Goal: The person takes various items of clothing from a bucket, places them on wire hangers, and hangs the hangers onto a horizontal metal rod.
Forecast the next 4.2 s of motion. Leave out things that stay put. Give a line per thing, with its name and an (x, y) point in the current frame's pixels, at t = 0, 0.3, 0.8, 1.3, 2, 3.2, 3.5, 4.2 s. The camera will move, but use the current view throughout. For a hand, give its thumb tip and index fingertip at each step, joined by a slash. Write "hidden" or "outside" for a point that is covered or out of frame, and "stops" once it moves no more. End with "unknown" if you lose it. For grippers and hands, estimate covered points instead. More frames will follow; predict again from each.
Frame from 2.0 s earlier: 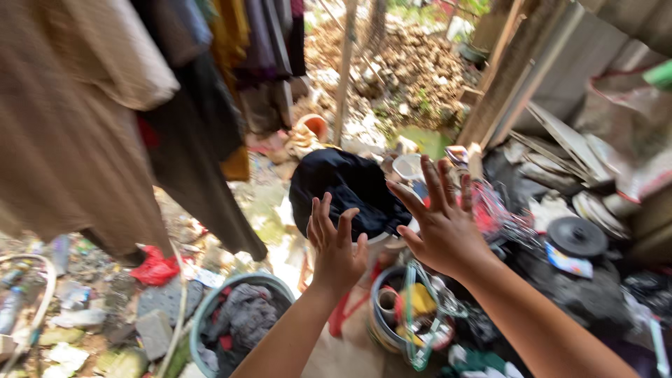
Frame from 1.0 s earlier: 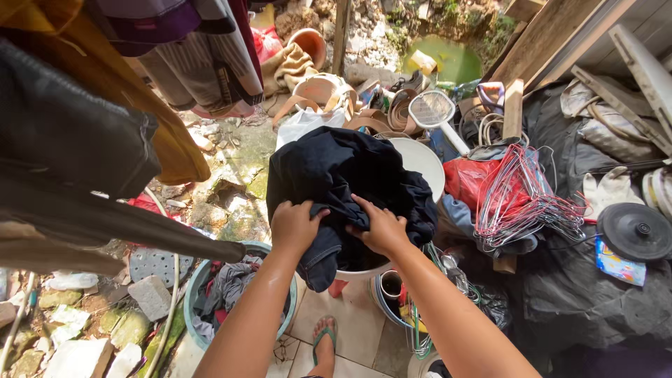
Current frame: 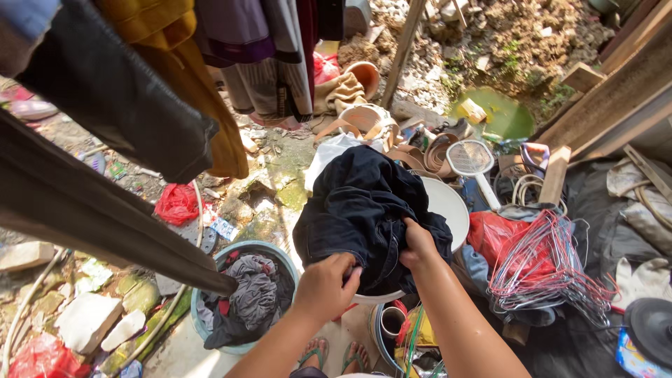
dark blue jeans: (365, 218) (358, 232) (375, 236) (362, 224) (350, 233) (266, 223) (236, 239) (291, 222)
left hand: (356, 272)/(354, 265) (311, 255)/(326, 231) (373, 205)/(355, 172) (348, 225)/(347, 218) (374, 192)/(373, 181) (340, 207)/(338, 194) (329, 186)/(326, 173) (347, 205)/(349, 190)
right hand: (401, 213)/(389, 213) (398, 224)/(384, 221) (384, 220)/(380, 207) (394, 212)/(387, 218) (384, 214)/(371, 195) (361, 210)/(363, 167) (358, 271)/(341, 194) (377, 174)/(387, 166)

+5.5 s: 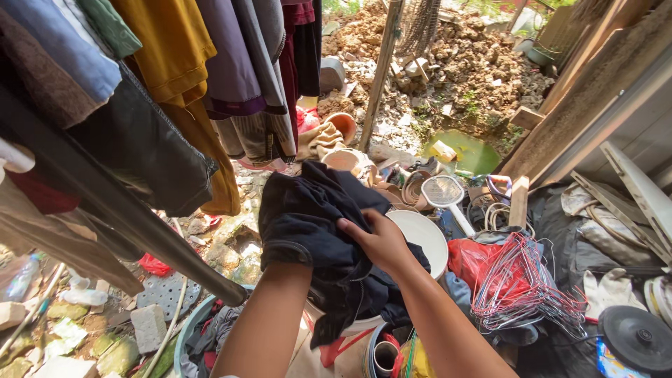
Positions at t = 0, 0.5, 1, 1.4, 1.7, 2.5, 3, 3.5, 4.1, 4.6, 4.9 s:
dark blue jeans: (328, 242) (331, 257) (344, 223) (334, 235) (331, 234) (343, 252) (327, 263) (315, 280) (343, 283) (347, 285) (348, 277)
left hand: (343, 188)/(342, 177) (352, 214)/(351, 204) (365, 186)/(364, 180) (360, 182)/(361, 178) (351, 188)/(354, 186) (270, 262)/(279, 253) (281, 239)/(280, 239) (70, 305)/(79, 299) (341, 318)/(288, 262) (245, 317)/(244, 309) (220, 302)/(216, 298)
right hand: (342, 225)/(354, 223) (376, 249)/(369, 221) (372, 244)/(373, 216) (370, 292)/(363, 232) (373, 234)/(363, 207) (404, 202)/(404, 202) (318, 220)/(319, 217) (409, 216)/(417, 217) (333, 270)/(322, 245) (420, 188)/(430, 174) (417, 199)/(425, 193)

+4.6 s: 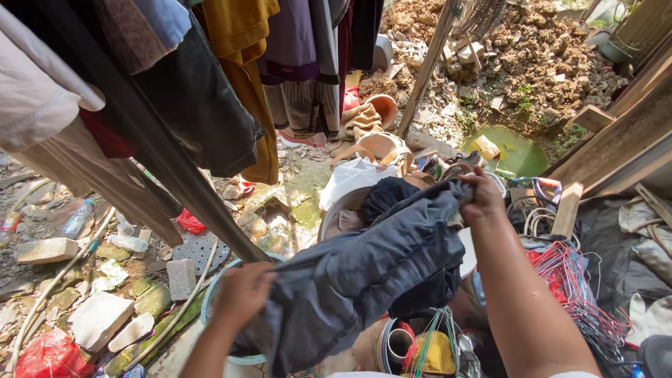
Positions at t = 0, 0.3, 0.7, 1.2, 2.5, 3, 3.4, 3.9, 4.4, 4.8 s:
dark blue jeans: (373, 262) (375, 255) (377, 254) (389, 232) (402, 205) (367, 207) (366, 209) (385, 211) (386, 202) (388, 206)
left hand: (273, 275)/(272, 268) (251, 259)/(248, 254) (264, 227)/(267, 231) (348, 159)/(350, 166) (332, 175)/(330, 150) (403, 214)/(413, 204) (397, 207)/(407, 197) (416, 214)/(428, 206) (393, 205)/(401, 196) (429, 173)/(437, 163)
right hand: (462, 176)/(474, 164) (456, 188)/(465, 183) (430, 250)/(431, 250) (458, 196)/(450, 185) (496, 205)/(477, 186) (389, 229)/(392, 210) (409, 238)/(415, 219) (462, 246)/(452, 226) (441, 204)/(442, 189) (429, 232)/(428, 199)

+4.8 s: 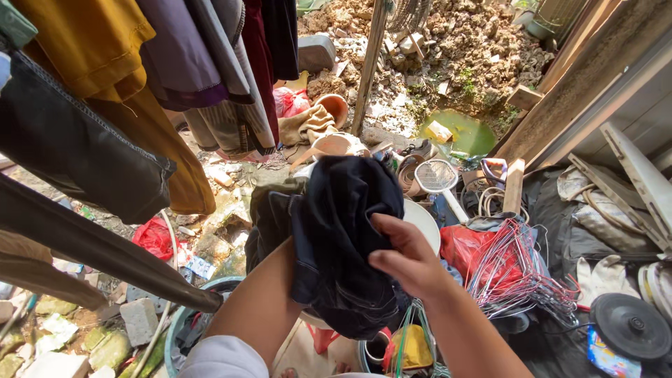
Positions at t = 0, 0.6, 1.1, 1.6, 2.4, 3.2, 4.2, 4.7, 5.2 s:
dark blue jeans: (336, 236) (330, 222) (341, 216) (342, 217) (344, 223) (358, 224) (352, 246) (348, 236) (333, 242)
left hand: (373, 195)/(379, 183) (367, 186)/(372, 174) (370, 183)/(375, 172) (377, 180)/(382, 170) (379, 178)/(384, 168) (393, 183)/(398, 175) (385, 197)/(390, 188) (397, 257)/(403, 253) (291, 212)/(296, 208)
right hand: (380, 258)/(374, 222) (338, 271)/(374, 188) (379, 220)/(379, 196) (370, 265)/(376, 216) (382, 231)/(386, 199) (392, 271)/(378, 226) (424, 175)/(405, 173) (424, 187)/(427, 188) (372, 213)/(380, 183)

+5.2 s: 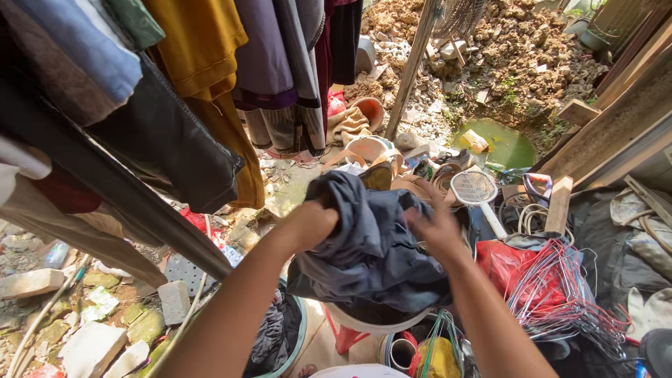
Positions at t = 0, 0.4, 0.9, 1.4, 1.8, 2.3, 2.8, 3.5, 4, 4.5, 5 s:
dark blue jeans: (373, 247) (353, 240) (347, 263) (368, 269) (379, 275) (401, 301) (390, 297) (321, 291) (343, 299) (363, 333) (401, 331)
left hand: (336, 214)/(340, 210) (288, 200)/(285, 179) (335, 239)/(318, 192) (347, 247)/(361, 242) (362, 237)/(371, 233) (384, 261)/(406, 267) (382, 297)/(365, 285) (118, 347)/(106, 327) (227, 320)/(231, 307) (299, 323)/(300, 316) (302, 326)/(299, 292)
right hand: (414, 220)/(424, 191) (404, 206)/(404, 200) (352, 251)/(358, 231) (408, 263)/(439, 246) (400, 267)/(421, 251) (452, 246)/(434, 248) (419, 311)/(413, 255) (394, 252)/(395, 230) (322, 323)/(326, 308) outside (537, 367)/(545, 358)

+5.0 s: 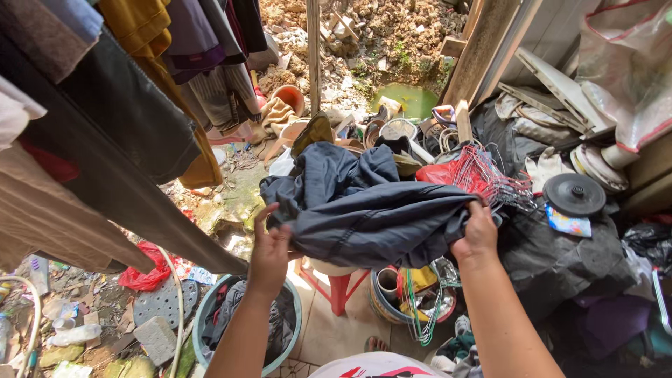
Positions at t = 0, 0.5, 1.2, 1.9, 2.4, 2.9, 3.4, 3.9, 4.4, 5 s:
dark blue jeans: (368, 208) (362, 190) (353, 171) (339, 156) (331, 181) (338, 180) (344, 184) (334, 153) (376, 146) (339, 141)
green wire hangers: (428, 305) (428, 305) (428, 305) (428, 305) (428, 305) (428, 305) (428, 305) (428, 305) (412, 277) (415, 258)
left hand: (288, 228)/(276, 204) (329, 190)/(283, 179) (305, 189)/(292, 169) (345, 193)/(341, 194) (290, 215)/(298, 217) (327, 162)/(316, 154) (353, 255)/(351, 266) (407, 180)/(400, 153) (410, 173)/(399, 147) (407, 170)/(400, 144)
right hand: (468, 198)/(471, 190) (425, 163)/(414, 165) (411, 141)/(391, 151) (384, 121)/(383, 100) (369, 232)/(365, 227) (371, 227)/(371, 209) (413, 218)/(414, 196) (434, 272)/(436, 267) (427, 285)/(432, 285) (442, 260)/(436, 272)

